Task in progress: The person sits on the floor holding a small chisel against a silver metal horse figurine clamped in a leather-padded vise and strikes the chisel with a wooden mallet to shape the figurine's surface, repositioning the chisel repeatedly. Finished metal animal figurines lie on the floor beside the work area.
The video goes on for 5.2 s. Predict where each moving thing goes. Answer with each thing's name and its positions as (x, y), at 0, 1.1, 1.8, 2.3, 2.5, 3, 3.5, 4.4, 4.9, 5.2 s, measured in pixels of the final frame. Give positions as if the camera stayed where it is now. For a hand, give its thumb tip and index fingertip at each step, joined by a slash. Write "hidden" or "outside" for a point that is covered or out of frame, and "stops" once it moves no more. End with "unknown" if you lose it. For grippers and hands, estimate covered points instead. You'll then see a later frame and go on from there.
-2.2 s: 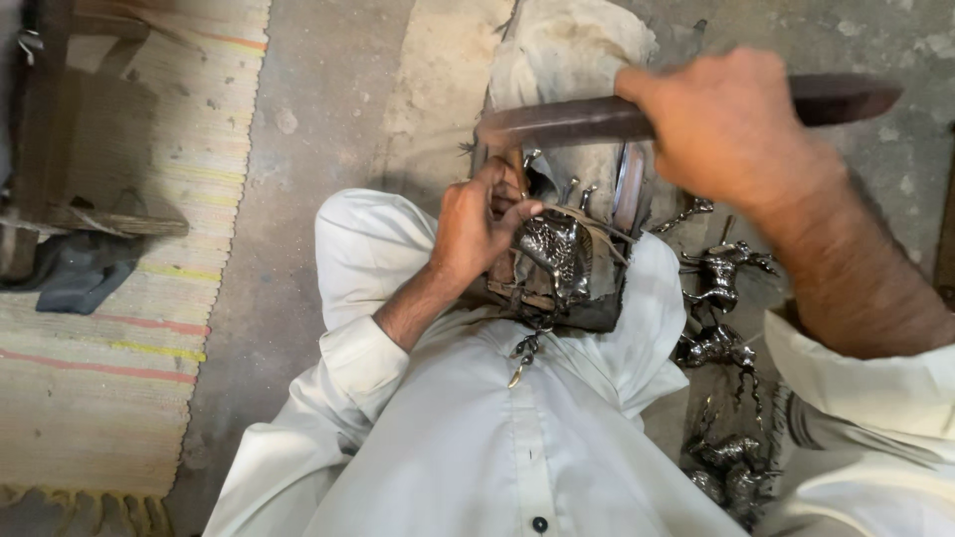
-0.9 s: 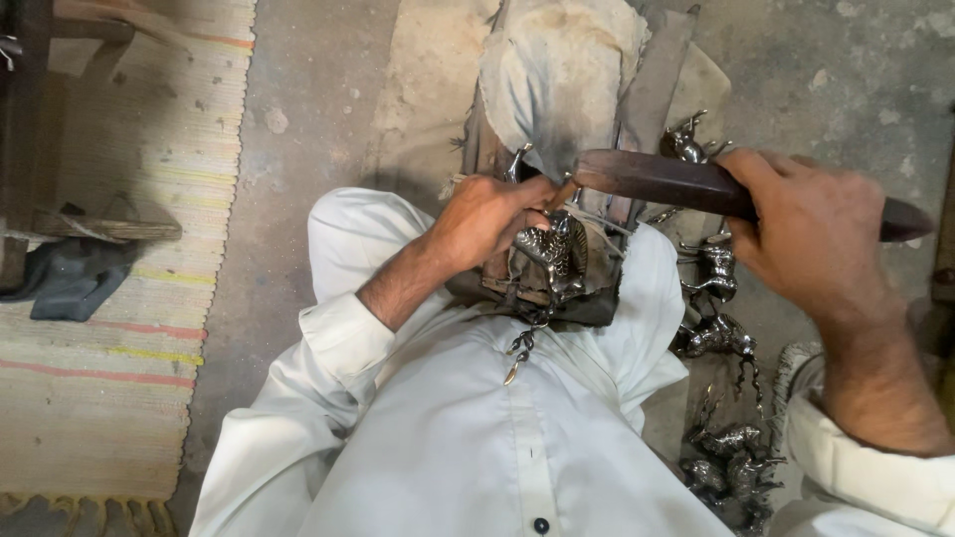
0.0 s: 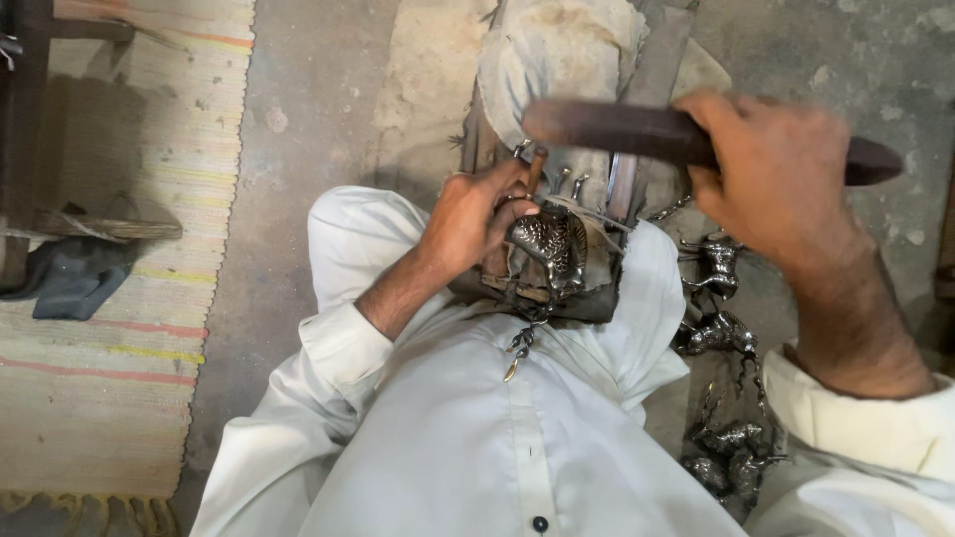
dark wooden mallet stick: (710, 140) (683, 153) (615, 279) (612, 265) (609, 262) (650, 234) (671, 122) (667, 87) (697, 109) (706, 140)
small brown chisel: (534, 176) (456, 164) (451, 161) (493, 113) (489, 108) (457, 162) (474, 174) (462, 185) hidden hidden
silver textured animal figurine: (549, 242) (549, 242) (542, 230) (542, 224) stops
left hand: (534, 206)/(523, 183) (489, 191)/(475, 171) (488, 185)/(473, 155) (534, 119)/(516, 95) (529, 118)/(512, 92) (493, 179)/(478, 151) (501, 176)/(492, 157) (499, 179)/(480, 165) (503, 185)/(497, 173) (494, 195)/(509, 185)
right hand: (699, 167)/(690, 128) (668, 180)/(691, 138) (577, 281)/(590, 271) (564, 275)/(584, 263) (569, 271)/(580, 262) (625, 257)/(616, 234) (639, 143)/(607, 105) (607, 100)/(585, 83) (654, 121)/(628, 97) (676, 151)/(653, 123)

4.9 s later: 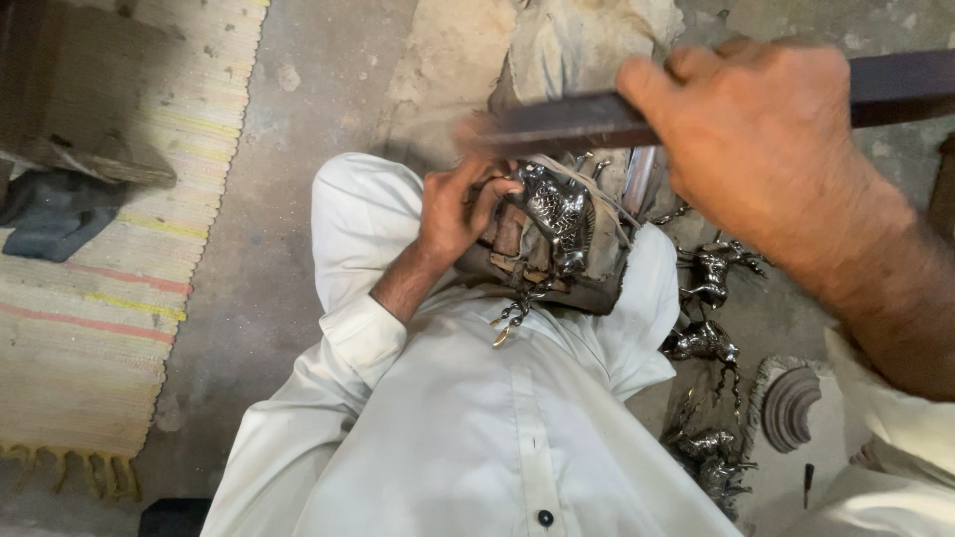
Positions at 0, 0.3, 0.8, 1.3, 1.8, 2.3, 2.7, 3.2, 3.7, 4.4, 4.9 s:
dark wooden mallet stick: (724, 109) (728, 141) (717, 173) (693, 159) (704, 119) (667, 105) (719, 129) (718, 165) (734, 228) (692, 203) (702, 164)
small brown chisel: hidden hidden hidden (492, 165) (484, 166) (476, 167) (501, 173) (530, 181) (541, 198) (495, 172) hidden
left hand: (515, 170)/(512, 157) (505, 179)/(522, 170) (505, 194)/(532, 168) (511, 171)/(511, 152) (508, 171)/(495, 158) (515, 168)/(497, 149) (520, 174)/(514, 159) (518, 198)/(538, 173) (528, 205)/(550, 188) (515, 176)/(511, 153) (506, 176)/(509, 168)
right hand: (679, 118)/(659, 89) (696, 150)/(680, 118) (705, 182)/(702, 156) (676, 175)/(685, 130) (619, 126)/(604, 108) (661, 109)/(656, 80) (681, 138)/(665, 109) (713, 177)/(723, 138) (724, 256)/(723, 216) (670, 216)/(678, 175) (642, 141)/(650, 148)

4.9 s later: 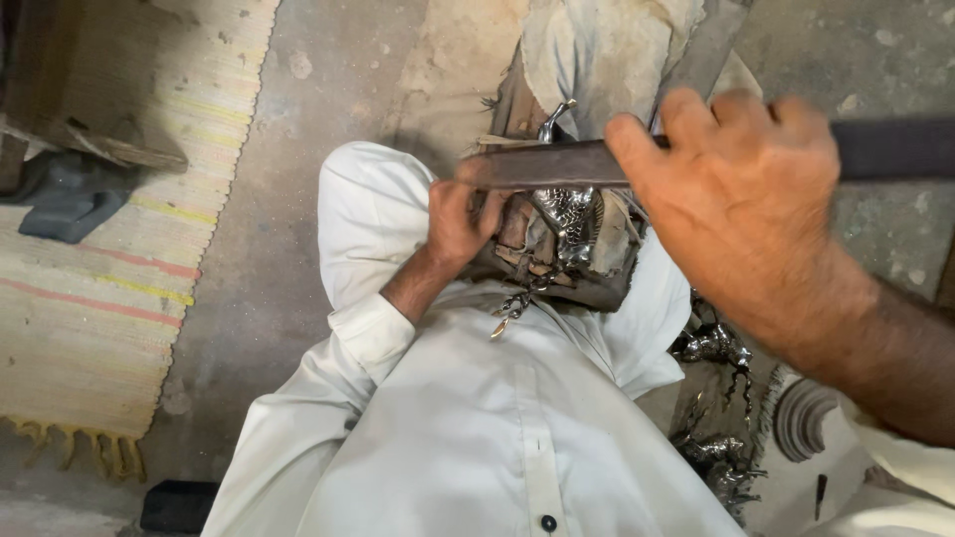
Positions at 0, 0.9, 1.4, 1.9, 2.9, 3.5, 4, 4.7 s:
dark wooden mallet stick: (716, 158) (686, 139) (739, 163) (733, 192) (712, 232) (710, 179) (718, 172) (748, 172)
small brown chisel: hidden hidden hidden (551, 179) (506, 153) (498, 166) (491, 176) (550, 172)
left hand: (515, 169)/(519, 161) (525, 168)/(508, 162) (516, 187)/(538, 158) (527, 191)/(554, 169) (523, 164)/(523, 145) (525, 180)/(526, 160) (516, 178)/(503, 164) (524, 190)/(544, 156)
right hand: (654, 134)/(662, 141) (694, 141)/(685, 106) (746, 167)/(730, 144) (730, 200)/(735, 167) (697, 249)/(706, 204) (680, 168)/(653, 146) (701, 184)/(702, 145) (751, 179)/(744, 143)

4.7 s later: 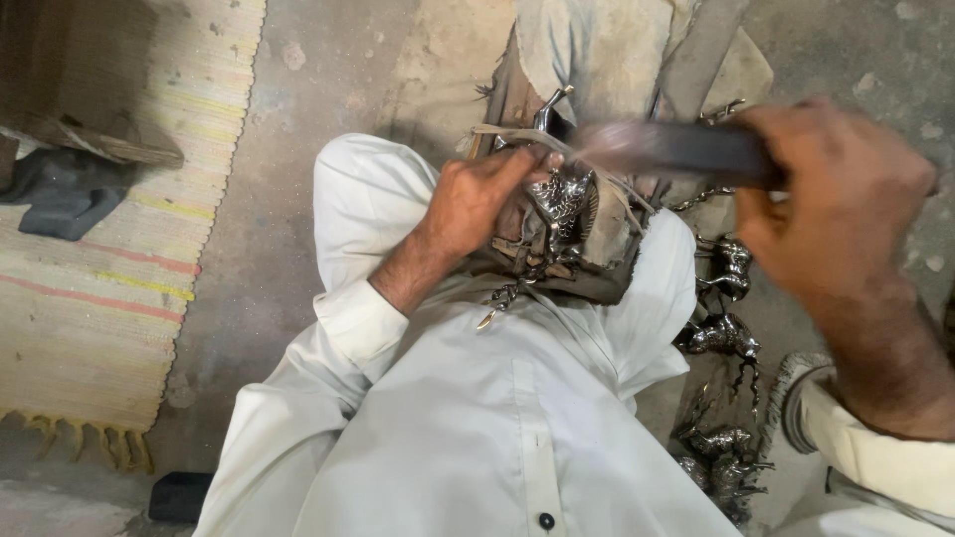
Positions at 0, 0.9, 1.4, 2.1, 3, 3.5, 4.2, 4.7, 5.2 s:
dark wooden mallet stick: (754, 158) (733, 201) (716, 181) (738, 197) (734, 182) (713, 158) (699, 155) (714, 157) (678, 186)
small brown chisel: (549, 161) (566, 150) (493, 153) (529, 196) (498, 174) hidden hidden hidden (496, 111)
left hand: (522, 180)/(543, 145) (537, 165)/(557, 135) (514, 166)/(503, 145) (520, 193)/(531, 177) (507, 169)/(507, 160) (506, 180)/(516, 155) (517, 190)/(523, 152) (488, 173)/(481, 151) (519, 144)/(504, 121)
right hand: (756, 166)/(750, 128) (724, 226)/(734, 182) (695, 197)/(698, 157) (715, 182)/(707, 162) (712, 174)/(718, 148) (683, 158)/(679, 151) (600, 150)/(595, 129) (657, 154)/(643, 148) (648, 208)/(677, 180)

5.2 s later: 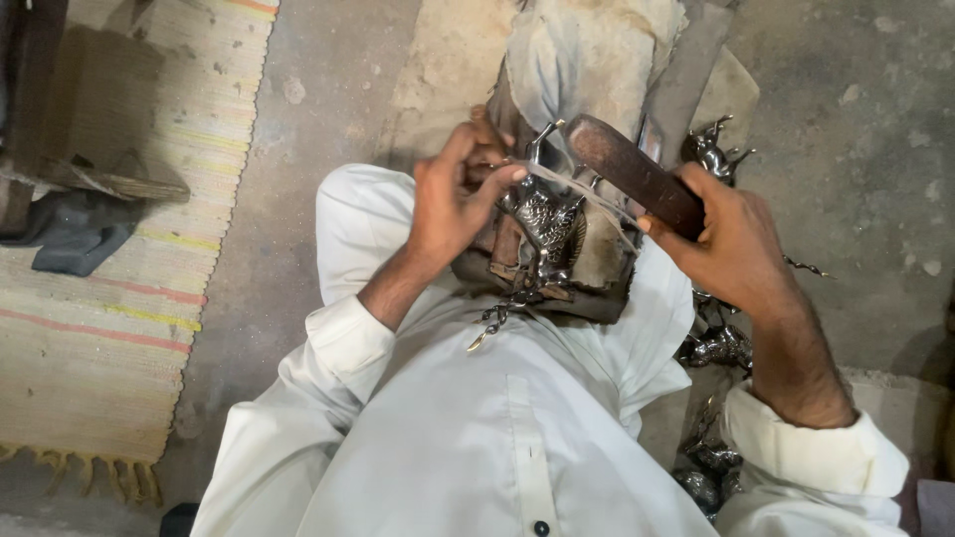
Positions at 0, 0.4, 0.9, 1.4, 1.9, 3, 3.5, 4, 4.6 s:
dark wooden mallet stick: (671, 203) (681, 190) (718, 159) (718, 195) (706, 215) (709, 208) (712, 183) (722, 174) (687, 185)
small brown chisel: (491, 137) (525, 153) (564, 166) (582, 168) (586, 163) (577, 151) (572, 153) (585, 154) (561, 126)
left hand: (515, 168)/(499, 146) (537, 178)/(517, 157) (541, 186)/(546, 164) (554, 190)/(570, 161) (556, 190)/(582, 151) (554, 183)/(570, 150) (555, 188)/(566, 151) (558, 188)/(572, 157) (557, 166)/(560, 139)
right hand: (643, 225)/(671, 197) (671, 207)/(682, 165) (707, 177)/(723, 137) (707, 210)/(723, 179) (687, 230)/(713, 205) (698, 227)/(708, 188) (701, 207)/(712, 174) (685, 198)/(712, 184) (677, 215)/(701, 187)

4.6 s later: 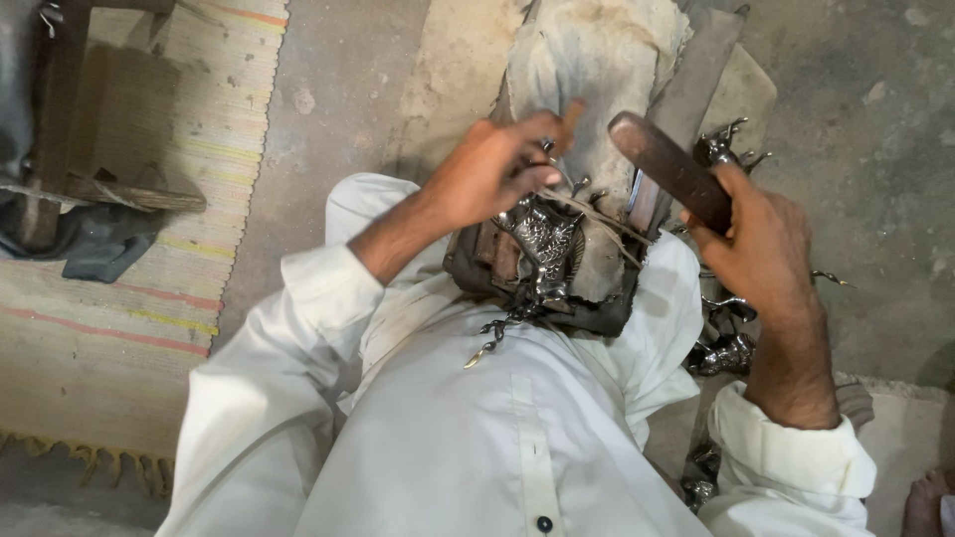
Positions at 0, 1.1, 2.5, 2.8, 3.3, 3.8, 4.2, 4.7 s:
dark wooden mallet stick: (698, 191) (713, 114) (744, 145) (746, 133) (757, 138) (757, 137) (714, 148) (733, 80)
small brown chisel: (566, 134) (533, 149) (554, 155) (572, 155) (580, 161) (581, 159) (543, 139) (532, 141)
left hand: (562, 174)/(565, 147) (537, 184)/(522, 150) (549, 193)/(548, 156) (558, 193)/(565, 156) (557, 197)/(570, 164) (559, 198)/(567, 167) (540, 184)/(532, 152) (537, 183)/(523, 152)
right hand: (687, 221)/(712, 193) (689, 129)/(686, 75) (727, 168)/(726, 127) (721, 166)/(749, 132) (714, 180)/(744, 147) (716, 184)/(742, 143) (696, 171)/(719, 149) (711, 103)/(693, 50)

